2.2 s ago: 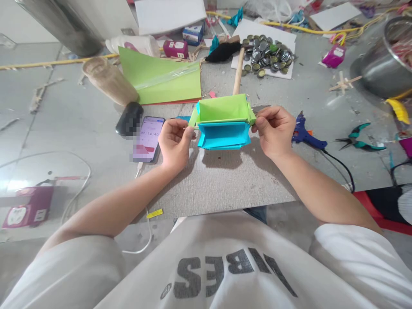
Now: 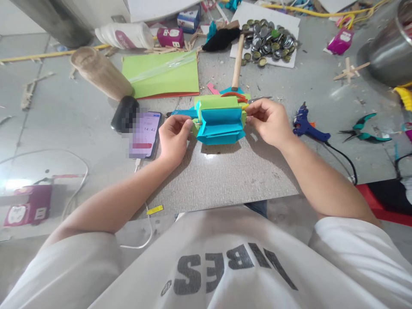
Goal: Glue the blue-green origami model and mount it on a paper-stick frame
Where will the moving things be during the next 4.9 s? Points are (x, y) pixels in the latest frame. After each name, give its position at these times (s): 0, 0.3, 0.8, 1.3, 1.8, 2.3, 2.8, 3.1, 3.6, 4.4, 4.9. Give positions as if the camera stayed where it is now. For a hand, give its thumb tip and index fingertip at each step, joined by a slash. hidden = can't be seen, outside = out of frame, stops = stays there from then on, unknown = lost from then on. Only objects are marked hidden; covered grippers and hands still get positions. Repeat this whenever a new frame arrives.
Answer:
left hand: (192, 119)/(189, 122) (191, 134)/(191, 122) (195, 124)/(193, 124) (188, 124)/(189, 119) (184, 123)/(189, 117) (188, 125)/(190, 119) (196, 126)/(191, 116) (197, 126)/(194, 122) (195, 122)/(190, 128) (192, 118)/(185, 118) (190, 117)/(185, 122)
right hand: (238, 119)/(244, 114) (242, 117)/(244, 113) (244, 112)/(245, 108) (253, 112)/(243, 110) (254, 117)/(246, 112) (256, 119)/(245, 111) (253, 118)/(244, 118) (251, 118)/(244, 122) (249, 119)/(248, 127) (249, 110)/(246, 119) (246, 117)/(244, 113)

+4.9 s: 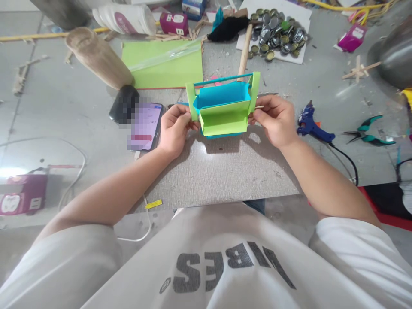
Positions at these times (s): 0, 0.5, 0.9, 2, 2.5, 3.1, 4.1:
left hand: (194, 111)/(187, 116) (202, 118)/(196, 114) (200, 115)/(196, 114) (194, 103)/(188, 123) (201, 111)/(186, 127) (189, 106)/(178, 117) (210, 126)/(199, 122)
right hand: (252, 113)/(249, 108) (250, 113)/(251, 106) (249, 115)/(252, 110) (257, 110)/(255, 109) (260, 113)/(252, 110) (257, 105)/(250, 116) (252, 103)/(256, 111)

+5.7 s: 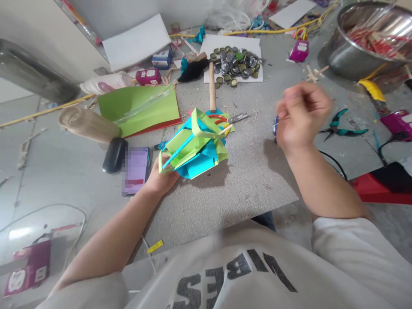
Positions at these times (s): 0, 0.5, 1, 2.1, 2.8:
blue-green origami model with paper-stick frame: (195, 146) (185, 140) (183, 139) (190, 148) (179, 136)
scissors with yellow and orange handles: (228, 123) (221, 126) hidden (256, 170) (231, 130)
left hand: (181, 159)/(185, 153) (171, 155)/(174, 145) (169, 156)/(175, 143) (179, 164)/(183, 152) (173, 154)/(170, 148)
right hand: (287, 88)/(269, 96) (216, 127)/(214, 121) (214, 128)/(213, 124) (276, 196)/(278, 214) (216, 151)/(227, 132)

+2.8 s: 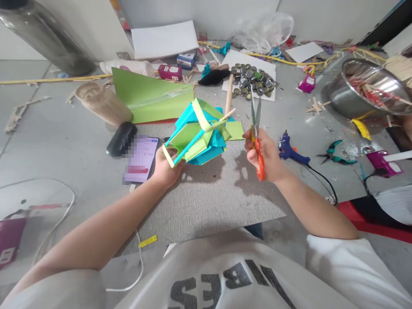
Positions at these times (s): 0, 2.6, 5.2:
blue-green origami model with paper-stick frame: (198, 134) (215, 153) (210, 167)
left hand: (191, 149)/(185, 143) (199, 164)/(192, 158) (179, 137)/(182, 148)
right hand: (237, 153)/(244, 139) (239, 147)/(244, 150) unknown

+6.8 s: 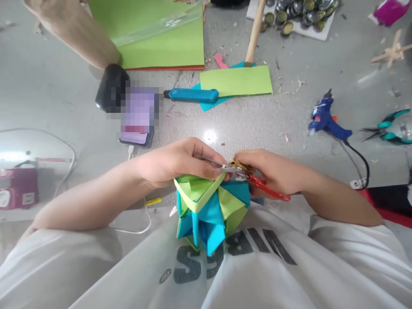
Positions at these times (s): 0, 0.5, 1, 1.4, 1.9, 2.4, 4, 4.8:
blue-green origami model with paper-stick frame: (209, 209) (211, 204) (211, 204) (211, 207) (213, 208) (214, 208) (219, 126) (225, 111)
scissors with yellow and orange handles: (245, 174) (244, 170) (244, 163) (245, 167) (246, 169) (247, 175) (267, 115) (267, 115)
left hand: (229, 178)/(230, 181) (226, 173)/(232, 177) (230, 170)/(226, 168) (228, 173)/(225, 173) (230, 178)/(234, 182) (234, 183)/(237, 185) (199, 101)/(203, 103) (222, 101)/(217, 100)
right hand: (245, 185)/(249, 178) (244, 175)/(254, 171) (246, 175)/(253, 170) (247, 180)/(249, 173) (244, 181)/(248, 175) (243, 184)/(239, 175) (271, 109)/(266, 114) (264, 137)/(257, 121)

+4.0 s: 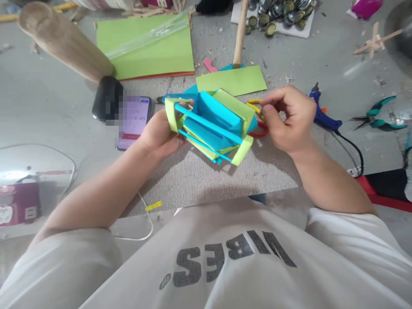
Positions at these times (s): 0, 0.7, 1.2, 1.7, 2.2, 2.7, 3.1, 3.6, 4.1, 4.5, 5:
blue-green origami model with paper-stick frame: (212, 126) (216, 111) (219, 115) (220, 109) (225, 107) (229, 108) (227, 105) (224, 118) (211, 135) (209, 134) (203, 131)
left hand: (191, 103)/(195, 105) (213, 101)/(208, 101) (203, 108)/(197, 107) unknown
right hand: (261, 106)/(257, 110) (253, 131)/(248, 118) (263, 125)/(254, 114) (244, 128)/(250, 108) (255, 108)/(257, 107) (253, 106)/(261, 103) (244, 109)/(251, 114) (255, 116)/(256, 116) (252, 133)/(247, 128) (242, 130)/(241, 131) (242, 123)/(238, 130)

